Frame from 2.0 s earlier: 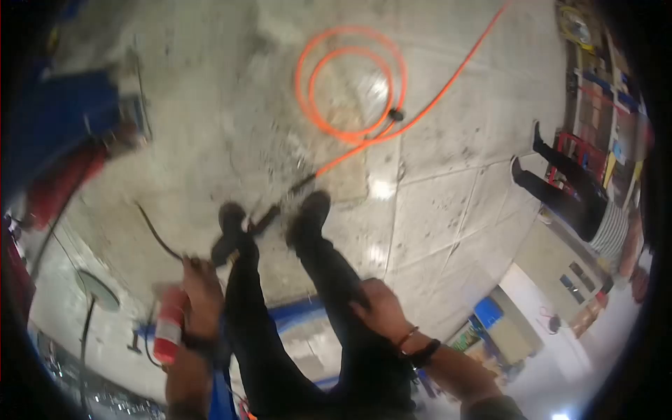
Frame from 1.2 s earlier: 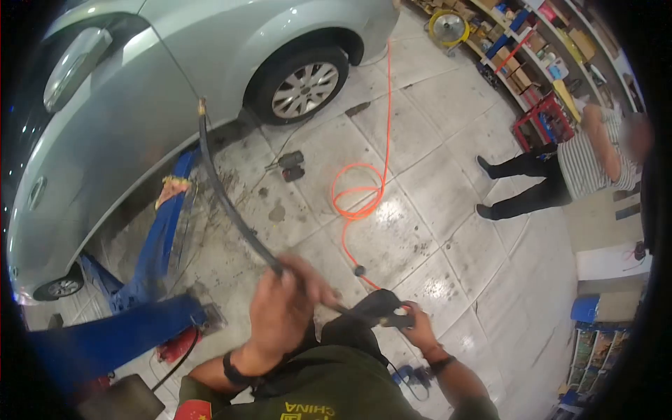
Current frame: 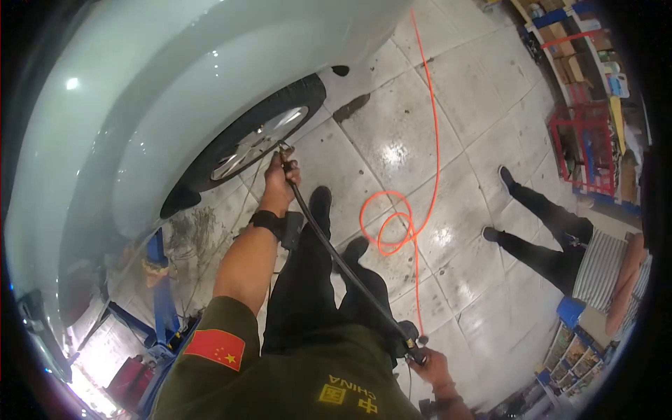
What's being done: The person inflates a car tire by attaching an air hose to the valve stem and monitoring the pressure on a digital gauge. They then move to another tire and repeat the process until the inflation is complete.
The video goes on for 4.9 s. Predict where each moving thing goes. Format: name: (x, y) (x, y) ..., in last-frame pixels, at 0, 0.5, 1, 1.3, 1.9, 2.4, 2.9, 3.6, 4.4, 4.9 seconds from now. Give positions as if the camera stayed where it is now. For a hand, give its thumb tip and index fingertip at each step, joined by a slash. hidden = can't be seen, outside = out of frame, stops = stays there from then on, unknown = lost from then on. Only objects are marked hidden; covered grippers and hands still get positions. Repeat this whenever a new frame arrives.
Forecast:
digital tire inflator gauge with black hose: (406, 338) (404, 294) (398, 288) (403, 280) (402, 271) (413, 238) (366, 159) (366, 166) (354, 177) (348, 176)
orange air hose: (401, 236) (408, 212) (406, 211) (411, 202) stops
left hand: (277, 153)/(289, 153) (270, 131)/(277, 131) (274, 128)/(275, 130) (278, 130)/(277, 134) (274, 127)/(271, 132) (267, 129)/(274, 131) (256, 129)/(271, 133) (263, 125)/(273, 131) stops
right hand: (408, 361)/(417, 356) (410, 335)/(417, 339) (403, 333)/(411, 336) (412, 325)/(417, 327) (405, 322)/(409, 325) (413, 289)/(416, 293) (376, 208)/(375, 204) (367, 198)/(375, 182) (371, 191)/(361, 201) (369, 191)/(358, 200)

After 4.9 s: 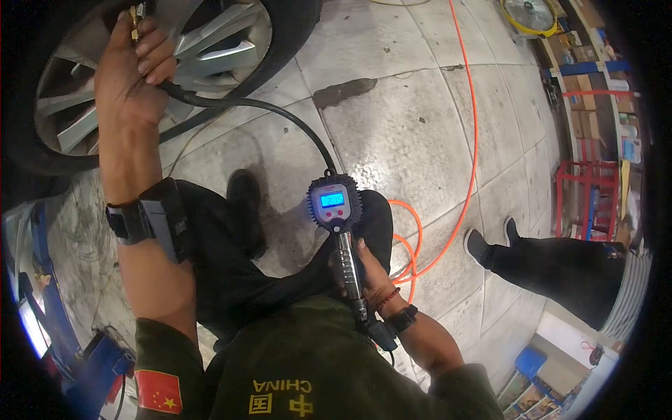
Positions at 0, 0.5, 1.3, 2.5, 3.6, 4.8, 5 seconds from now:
digital tire inflator gauge with black hose: (334, 203) (314, 203) (339, 219) (380, 218) stops
left hand: (131, 16)/(149, 25) (132, 15)/(149, 24) (133, 18)/(150, 24) (136, 37)/(149, 29) (129, 29)/(142, 21) (133, 7)/(161, 11) outside
right hand: (362, 237)/(335, 250) (336, 256)/(331, 248) (360, 274)/(377, 236) (384, 262)/(389, 232) (385, 262)/(390, 232) (378, 255)/(384, 233) (380, 252)/(386, 233)

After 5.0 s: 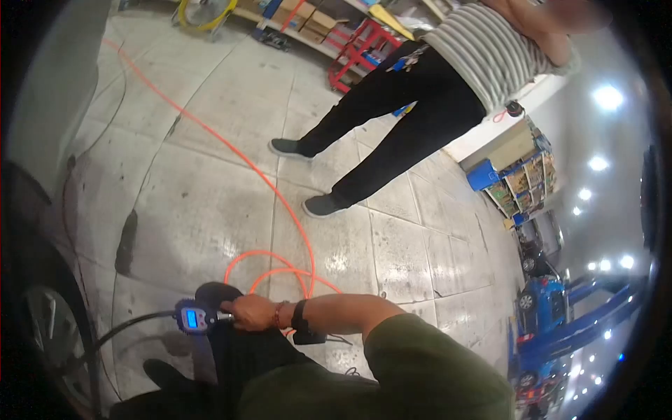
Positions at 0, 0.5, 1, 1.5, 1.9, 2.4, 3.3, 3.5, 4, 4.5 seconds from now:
digital tire inflator gauge with black hose: (193, 317) (197, 317) (196, 317) (198, 315) (197, 315) (191, 323) (188, 319) (189, 319) (186, 322) (218, 307)
right hand: (238, 323)/(226, 308) (240, 323)/(229, 308) (241, 324)/(229, 309) (241, 323)/(228, 308) (241, 322)/(227, 306) (244, 322)/(228, 306) (245, 320)/(227, 303) (245, 321)/(227, 303) (247, 321)/(229, 305) (272, 299)/(260, 283)

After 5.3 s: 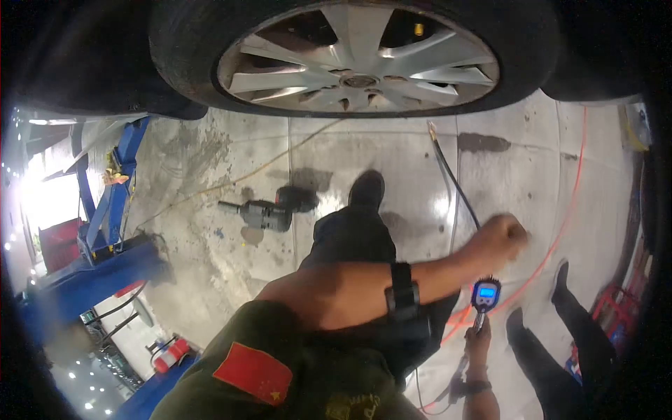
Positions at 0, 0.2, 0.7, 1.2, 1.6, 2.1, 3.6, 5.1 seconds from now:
digital tire inflator gauge with black hose: (486, 294) (484, 350) outside outside (132, 414) (100, 374) (47, 274) (73, 203)
orange air hose: (509, 300) (473, 308) outside hidden hidden hidden hidden (74, 221)
left hand: (522, 240)/(513, 245) (470, 285)/(457, 292) outside outside/(156, 419) (126, 397)/(129, 396) (94, 357)/(95, 356) (40, 235)/(42, 234) (65, 171)/(67, 170)
right hand: (469, 335)/(478, 319) (471, 392)/(482, 374) outside outside outside/(129, 419) (102, 384)/(99, 378) (50, 284)/(48, 278) (81, 211)/(81, 205)

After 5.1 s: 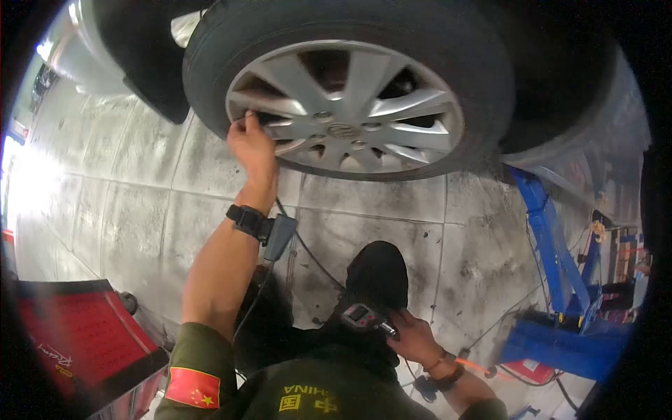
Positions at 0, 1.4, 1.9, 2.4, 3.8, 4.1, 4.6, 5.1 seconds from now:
digital tire inflator gauge with black hose: (359, 314) (379, 313) (380, 312) (377, 314) (381, 315) (385, 315) (397, 317) (432, 334)
left hand: (250, 111)/(257, 117) (248, 113)/(265, 119) (249, 112)/(259, 117) (242, 115)/(261, 118) (245, 116)/(264, 118) (244, 116)/(260, 118) (231, 127)/(243, 127) (218, 134)/(226, 129)
right hand: (390, 339)/(390, 314) (403, 339)/(404, 310) (401, 338)/(403, 309) (401, 338)/(405, 311) (402, 337)/(406, 313) (408, 334)/(408, 315) (408, 336)/(414, 315) (433, 343)/(436, 326)

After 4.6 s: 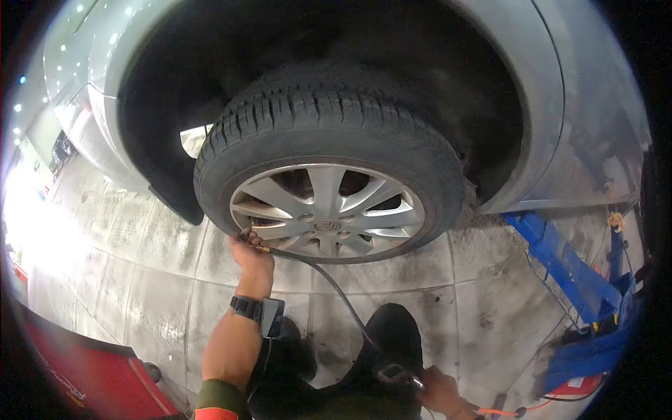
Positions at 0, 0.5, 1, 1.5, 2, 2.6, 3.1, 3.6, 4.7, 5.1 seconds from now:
digital tire inflator gauge with black hose: (394, 375) (427, 385) (431, 399) (422, 391) (406, 372) (390, 372) (386, 368) (377, 330) (385, 328) (392, 332)
left hand: (237, 230)/(246, 229) (228, 235)/(234, 231) (255, 241)/(270, 251) (254, 246)/(263, 256) (260, 233)/(267, 248) (251, 228)/(266, 234) (249, 226)/(261, 236) (248, 221)/(258, 232) (248, 220)/(258, 230) unknown
right hand: (416, 393)/(419, 373) (441, 395)/(441, 379) (443, 405)/(443, 388) (440, 405)/(442, 387) (432, 393)/(433, 378) (428, 397)/(429, 383) (423, 395)/(426, 381) (413, 360)/(414, 339) (409, 354)/(417, 339) (401, 344)/(417, 339)

